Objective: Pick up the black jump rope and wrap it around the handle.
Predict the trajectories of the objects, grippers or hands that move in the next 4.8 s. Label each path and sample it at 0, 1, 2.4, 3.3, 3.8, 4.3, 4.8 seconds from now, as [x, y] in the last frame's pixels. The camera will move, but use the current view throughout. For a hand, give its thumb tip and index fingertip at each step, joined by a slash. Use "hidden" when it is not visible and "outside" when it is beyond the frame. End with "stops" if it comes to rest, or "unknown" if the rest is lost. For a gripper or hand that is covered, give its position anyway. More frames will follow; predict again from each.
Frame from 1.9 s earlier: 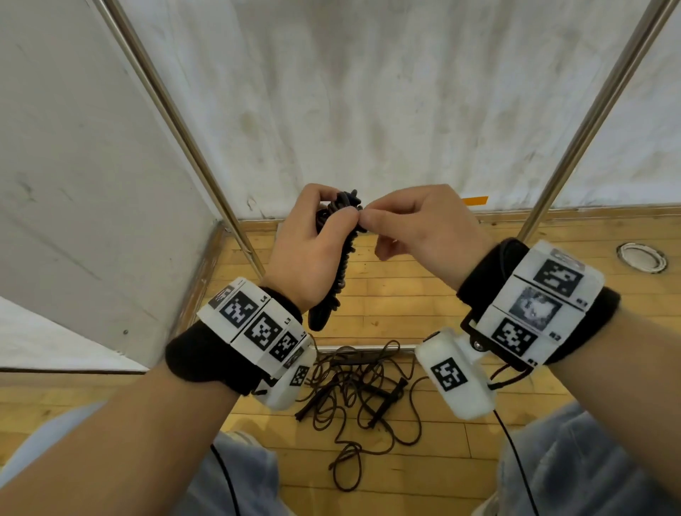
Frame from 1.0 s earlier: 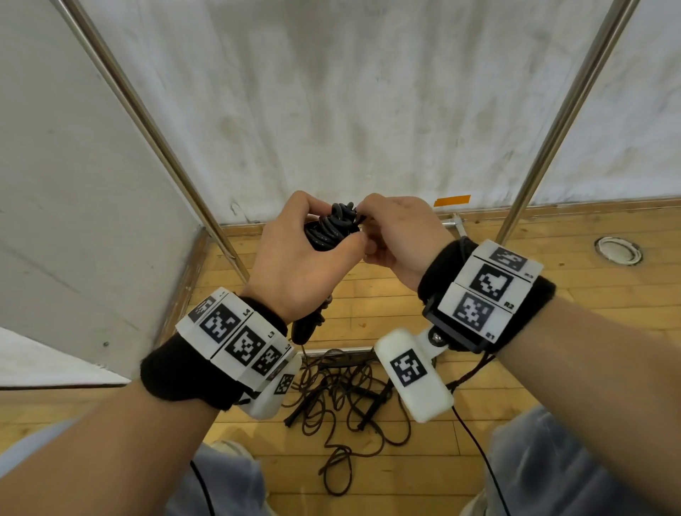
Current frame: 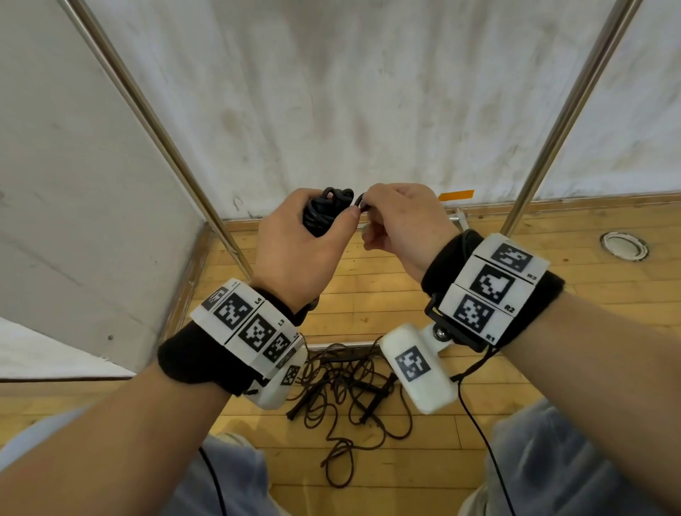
coiled black jump rope: [325, 216] [322, 228] [352, 240] [354, 255] [360, 253] [374, 207] outside
left hand: [353, 203]/[340, 200] [355, 221]/[337, 217] [382, 245]/[353, 262] [366, 231]/[363, 204] [349, 207]/[348, 211] [367, 124]/[369, 112] unknown
right hand: [364, 197]/[364, 213] [347, 194]/[337, 214] [370, 198]/[364, 224] [359, 181]/[350, 203] [348, 185]/[346, 180] [384, 111]/[364, 81] unknown

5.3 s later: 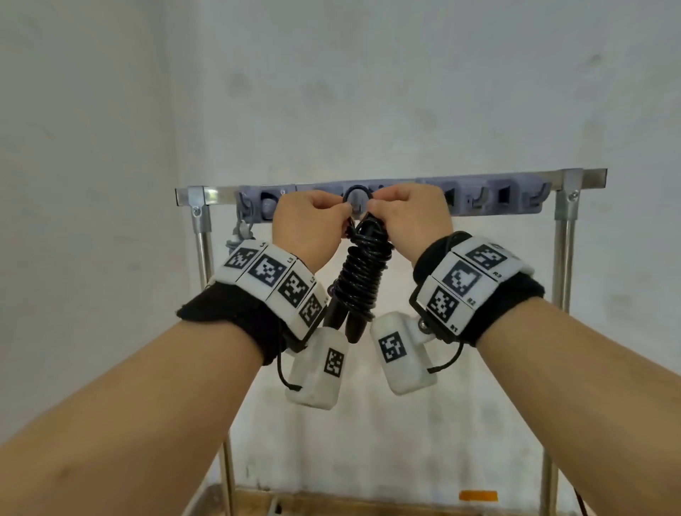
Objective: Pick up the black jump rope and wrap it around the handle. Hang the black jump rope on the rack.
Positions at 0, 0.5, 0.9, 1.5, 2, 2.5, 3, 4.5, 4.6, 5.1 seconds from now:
left hand: [347, 207]/[358, 212] [340, 215]/[350, 225] [344, 213]/[350, 219] outside outside outside outside outside outside outside
right hand: [369, 200]/[365, 198] [363, 209]/[359, 214] [378, 225]/[375, 214] outside outside outside outside outside outside outside

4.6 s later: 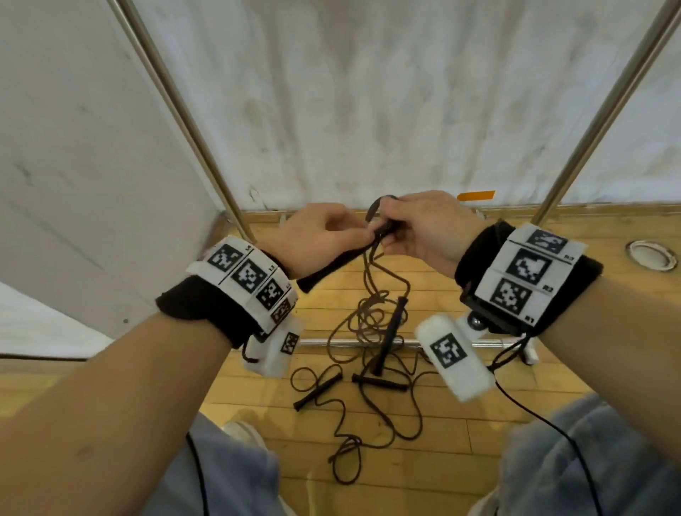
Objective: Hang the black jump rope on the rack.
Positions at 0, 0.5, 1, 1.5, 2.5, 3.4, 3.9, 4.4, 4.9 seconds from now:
black-handled jump rope with dark brown cord: [364, 271] [380, 247] [375, 217] [383, 216] [383, 248] [371, 246] [373, 229] [375, 208] [357, 174]
left hand: [372, 230]/[369, 230] [387, 228]/[377, 238] [362, 202]/[355, 223] [368, 225]/[357, 235] [373, 257]/[366, 261] [368, 266]/[355, 259] [362, 244]/[347, 248] [362, 227]/[351, 230] [348, 193]/[342, 211]
right hand: [378, 203]/[373, 219] [393, 188]/[379, 187] [388, 170]/[396, 196] [412, 167]/[402, 181] [410, 204]/[394, 153] [364, 218]/[376, 228] [387, 185]/[379, 204] [402, 163]/[385, 185] [387, 176]/[389, 211]

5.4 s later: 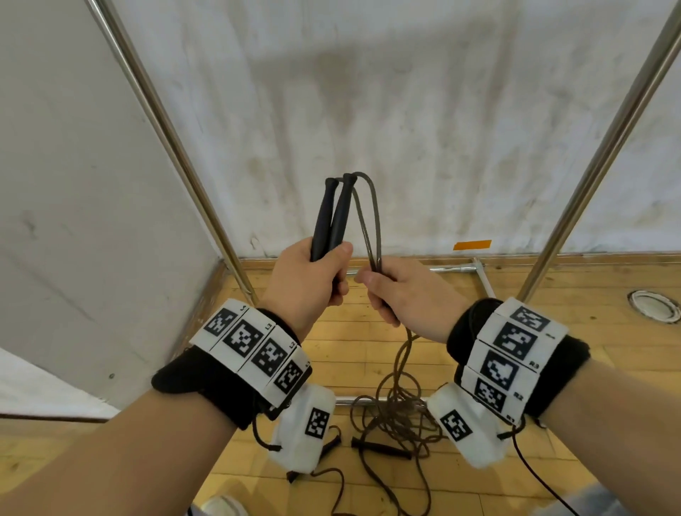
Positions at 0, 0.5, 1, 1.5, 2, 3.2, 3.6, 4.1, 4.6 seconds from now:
black-handled jump rope with dark brown cord: [340, 229] [323, 241] [287, 246] [284, 237] [269, 230] [231, 221] [338, 288] [381, 309] [315, 236]
left hand: [348, 244]/[347, 255] [325, 232]/[337, 235] [279, 214]/[289, 217] [280, 208]/[289, 208] [265, 203]/[273, 203] [234, 210]/[234, 215] [337, 281]/[311, 316] [350, 327]/[365, 320] [309, 239]/[299, 232]
right hand: [359, 268]/[364, 295] [328, 321]/[338, 347] [344, 315]/[329, 337] [358, 324]/[348, 343] [360, 316]/[384, 362] [343, 319]/[374, 343] [389, 248]/[392, 270] [410, 233]/[419, 258] [351, 294]/[368, 334]

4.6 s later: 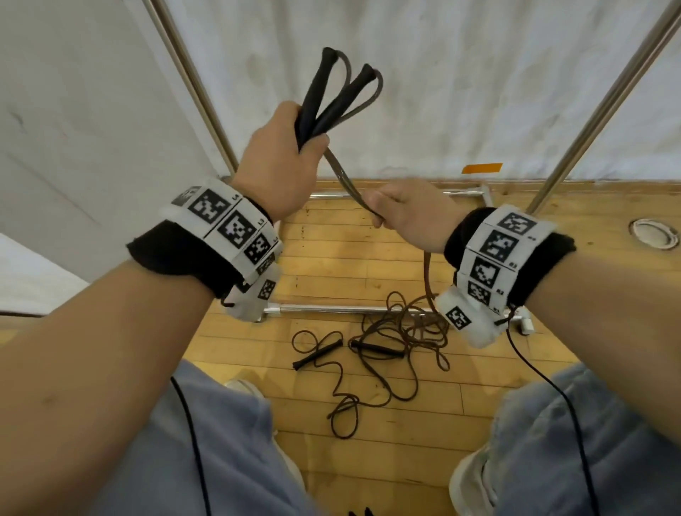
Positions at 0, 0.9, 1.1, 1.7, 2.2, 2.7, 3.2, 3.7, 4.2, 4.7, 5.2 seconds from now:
black-handled jump rope with dark brown cord: [328, 122] [379, 187] [386, 212] [377, 206] [350, 101] [314, 25] [406, 81] [383, 129] [394, 171] [393, 105] [375, 124]
left hand: [321, 127]/[310, 121] [363, 184]/[351, 202] [389, 235]/[366, 226] [342, 216]/[355, 197] [330, 139]/[304, 89] [307, 54]/[280, 18] [374, 101]/[371, 71] [355, 151]/[341, 134] [368, 181]/[369, 175] [389, 120]/[367, 100] [371, 128]/[359, 116]
right hand: [362, 187]/[377, 228] [413, 129]/[427, 172] [389, 145]/[400, 188] [399, 119]/[406, 153] [374, 139]/[370, 165] [344, 125]/[344, 172] [413, 90]/[440, 136] [392, 132]/[410, 175] [392, 105]/[410, 133] [387, 120]/[385, 137] [358, 164]/[350, 174]

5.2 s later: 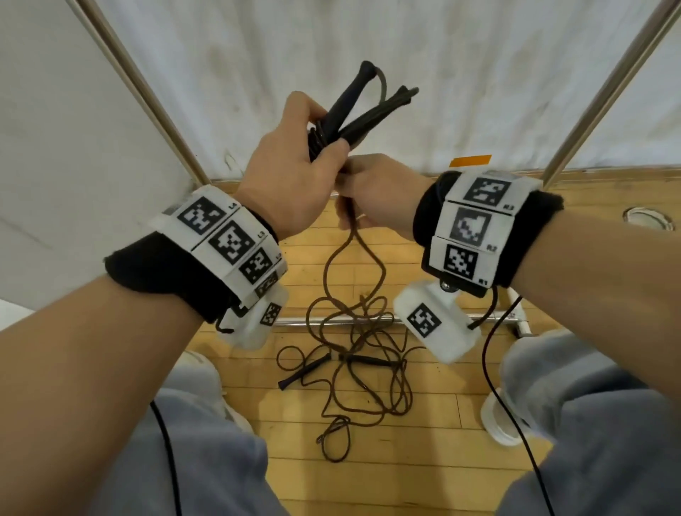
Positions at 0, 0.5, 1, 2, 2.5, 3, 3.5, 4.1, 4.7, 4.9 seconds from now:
black-handled jump rope with dark brown cord: [345, 128] [316, 159] [361, 210] [317, 102] [294, 123] [317, 190] [349, 214] [349, 224] [318, 97] [312, 107]
left hand: [339, 134]/[324, 119] [302, 175]/[291, 150] [364, 217]/[350, 202] [320, 90]/[287, 95] [298, 129]/[268, 108] [320, 207]/[306, 189] [347, 213]/[342, 200] [349, 243]/[337, 247] [312, 103]/[291, 114] [306, 105]/[291, 97]
right hand: [327, 176]/[319, 187] [324, 178]/[338, 212] [361, 133]/[376, 172] [314, 175]/[319, 196] [325, 157]/[330, 195] [337, 193]/[338, 219] [330, 179]/[357, 212] [334, 181]/[372, 203] [320, 139]/[304, 191] [310, 184]/[303, 202]

